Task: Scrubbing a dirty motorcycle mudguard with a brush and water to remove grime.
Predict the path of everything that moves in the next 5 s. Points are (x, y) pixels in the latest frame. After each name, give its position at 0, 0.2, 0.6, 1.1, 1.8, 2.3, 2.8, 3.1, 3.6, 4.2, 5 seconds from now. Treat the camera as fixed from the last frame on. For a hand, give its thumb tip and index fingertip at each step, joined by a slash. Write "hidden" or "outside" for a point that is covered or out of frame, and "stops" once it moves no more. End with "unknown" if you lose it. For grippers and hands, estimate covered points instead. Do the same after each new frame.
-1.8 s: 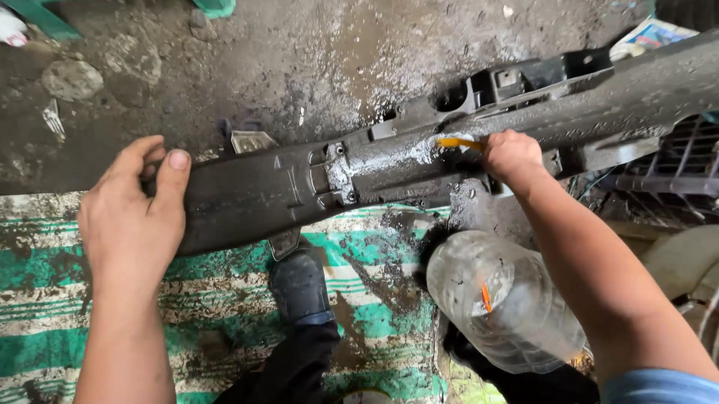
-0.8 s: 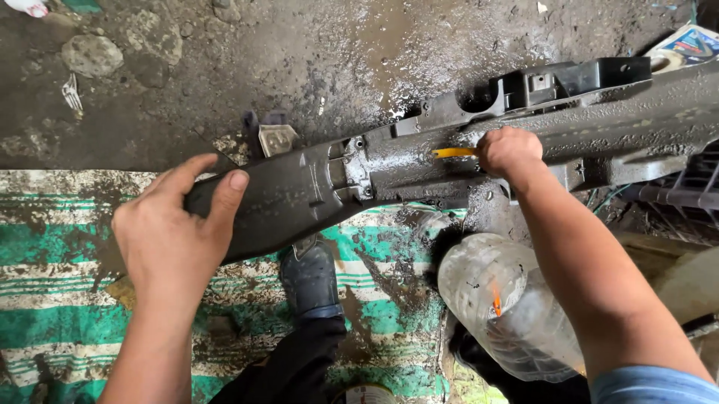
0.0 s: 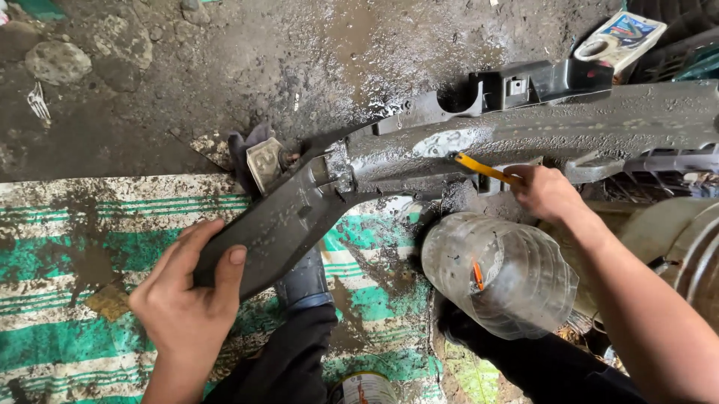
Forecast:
black plastic motorcycle mudguard: (407, 155) (402, 152) (410, 147) (410, 145) (405, 150) (401, 144) (404, 150) (397, 145) (396, 139) (396, 134) (413, 120)
yellow toothbrush: (488, 171) (481, 162) (450, 174) (478, 142) (465, 162) (436, 170) (411, 171) (412, 165) (406, 161) (473, 138) (449, 114)
left hand: (237, 245)/(217, 225) (241, 263)/(223, 236) (230, 247)/(211, 214) (230, 244)/(211, 222) (232, 245)/(215, 225) (232, 243)/(215, 226) (232, 241)/(216, 229) (230, 238)/(213, 224) (232, 232)/(215, 216) (226, 200)/(207, 181) (208, 120)/(186, 103)
right hand: (516, 186)/(502, 176) (515, 170)/(516, 173) (480, 184)/(480, 202) (499, 162)/(500, 153) (486, 170)/(488, 182) (460, 193)/(459, 192) (428, 194)/(432, 202) (437, 179)/(443, 173) (424, 172)/(438, 168) (494, 144)/(502, 149) (454, 140)/(462, 138)

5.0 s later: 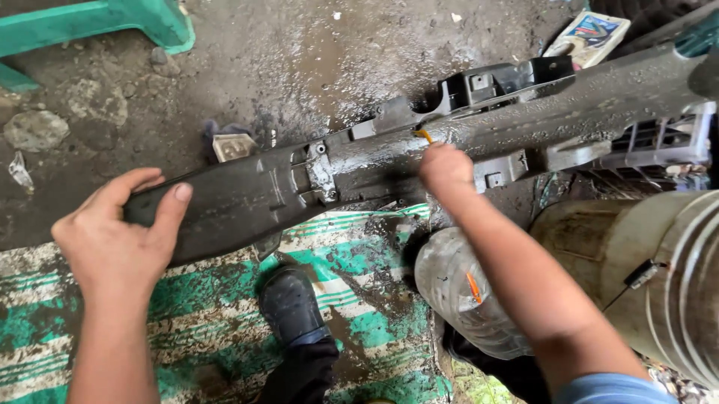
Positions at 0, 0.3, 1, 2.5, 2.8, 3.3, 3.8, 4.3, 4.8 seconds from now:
black plastic motorcycle mudguard: (384, 157) (387, 159) (387, 157) (394, 152) (393, 151) (396, 152) (403, 162) stops
yellow toothbrush: (427, 137) (502, 112) (499, 114) (549, 80) (563, 68) (620, 94) (566, 156) (520, 149) (488, 153)
left hand: (179, 187)/(156, 173) (176, 183)/(154, 171) (178, 187)/(155, 174) (178, 193)/(150, 175) (179, 195)/(150, 176) (187, 223)/(161, 210) (232, 303)/(207, 274) (233, 290)/(207, 276) (229, 280)/(207, 270)
right hand: (435, 162)/(443, 158) (522, 118)/(524, 147) (509, 130)/(508, 145) (554, 90)/(553, 93) (572, 76)/(571, 92) (648, 97)/(660, 121) (584, 170)/(595, 187) (547, 144)/(564, 153) (507, 150)/(529, 151)

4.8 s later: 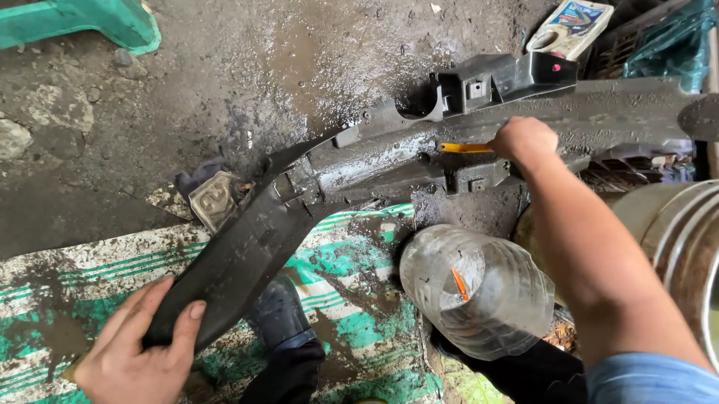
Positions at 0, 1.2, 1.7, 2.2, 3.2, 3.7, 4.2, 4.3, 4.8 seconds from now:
yellow toothbrush: (469, 147) (535, 153) (467, 161) (525, 136) (378, 181) (358, 156) stops
dark cleaning rag: hidden hidden hidden hidden hidden hidden (449, 287) (458, 289) (402, 259)
left hand: (192, 292)/(168, 282) (196, 300)/(171, 288) (193, 294)/(168, 283) (158, 231)/(133, 211) (343, 322)/(331, 301) (340, 276)/(333, 262) (357, 263)/(348, 253) (365, 255)/(355, 252) (178, 161)/(184, 148)
right hand: (489, 143)/(511, 144) (565, 155)/(572, 165) (488, 165)/(496, 180) (569, 165)/(567, 170) (410, 214)/(419, 201) (432, 282)/(448, 255) (443, 278)/(437, 277) (450, 280)/(450, 277) (432, 237)/(387, 221)

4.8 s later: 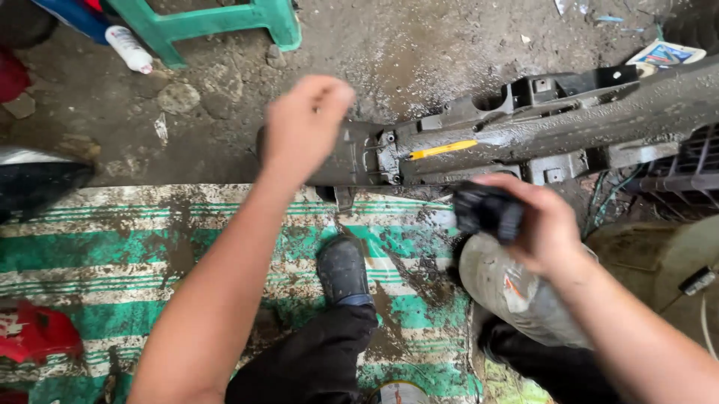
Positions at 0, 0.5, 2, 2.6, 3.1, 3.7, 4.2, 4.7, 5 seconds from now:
black plastic motorcycle mudguard: (454, 141) (446, 142) (445, 144) (441, 142) (440, 142) (447, 141) (453, 151) (453, 171) (451, 168)
dark cleaning rag: (488, 211) (291, 156) (321, 148) (308, 162) (289, 167) (295, 174) (332, 203) (366, 194) (348, 218)
left hand: (349, 101)/(347, 98) (238, 99)/(291, 105) (215, 109)/(286, 101) (222, 109)/(266, 90) (236, 104)/(278, 88) (271, 118)/(288, 109) (297, 190)/(303, 172) (296, 204)/(303, 189) (293, 201)/(302, 185)
right hand: (518, 192)/(478, 181) (306, 145)/(302, 136) (325, 137)/(328, 135) (318, 179)/(303, 173) (290, 175)/(278, 165) (289, 186)/(296, 169) (310, 234)/(323, 217) (356, 197)/(371, 197) (339, 234)/(348, 221)

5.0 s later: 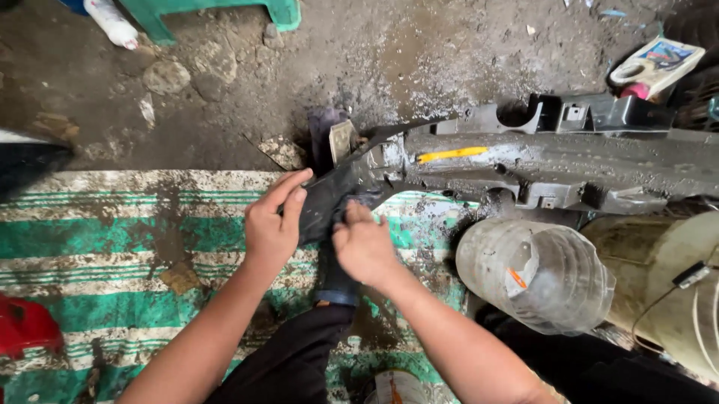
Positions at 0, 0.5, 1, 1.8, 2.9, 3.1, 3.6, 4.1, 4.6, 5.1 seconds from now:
black plastic motorcycle mudguard: (458, 157) (461, 148) (465, 143) (458, 153) (465, 143) (465, 131) (464, 129) (459, 125) (468, 130) (462, 113)
dark cleaning rag: (351, 206) (383, 176) (384, 175) (368, 177) (368, 156) (366, 166) (368, 169) (367, 147) (325, 144) (378, 132)
left hand: (299, 188)/(309, 172) (304, 188)/(312, 171) (306, 185)/(312, 168) (305, 181)/(309, 165) (311, 164)/(313, 147) (313, 160)/(312, 139) (312, 152)/(313, 133) (306, 145)/(308, 127) (306, 133)/(304, 119) (313, 142)/(312, 124)
right hand: (342, 224)/(350, 210) (373, 187)/(376, 183) (373, 189)/(373, 184) (365, 187)/(363, 185) (356, 157)/(364, 158) (356, 173)/(361, 170) (365, 173)/(363, 169) (365, 148)/(368, 150) (332, 148)/(331, 135) (383, 127)/(382, 126)

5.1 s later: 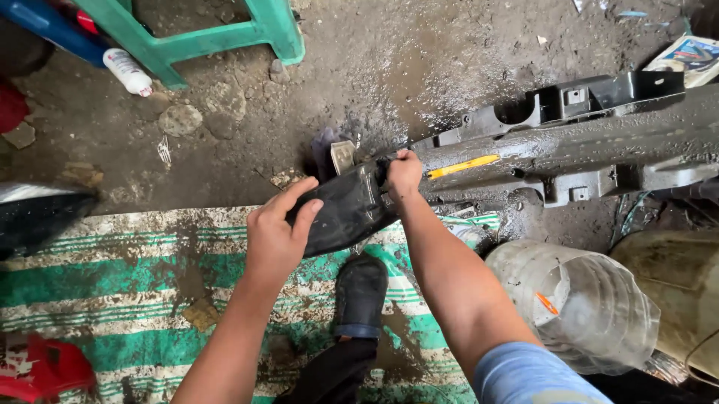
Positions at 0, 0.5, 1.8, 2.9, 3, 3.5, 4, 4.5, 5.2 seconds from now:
dark cleaning rag: (388, 166) (387, 167) (378, 177) (370, 198) (372, 198) (381, 187) (377, 194) (380, 210) (390, 219)
right hand: (392, 160)/(391, 159) (389, 165)/(392, 161) (381, 184)/(394, 161) (361, 221)/(372, 193) (359, 211)/(371, 192) (371, 192)/(376, 182) (370, 204)/(379, 199) (376, 210)/(378, 218) (394, 224)/(395, 232)

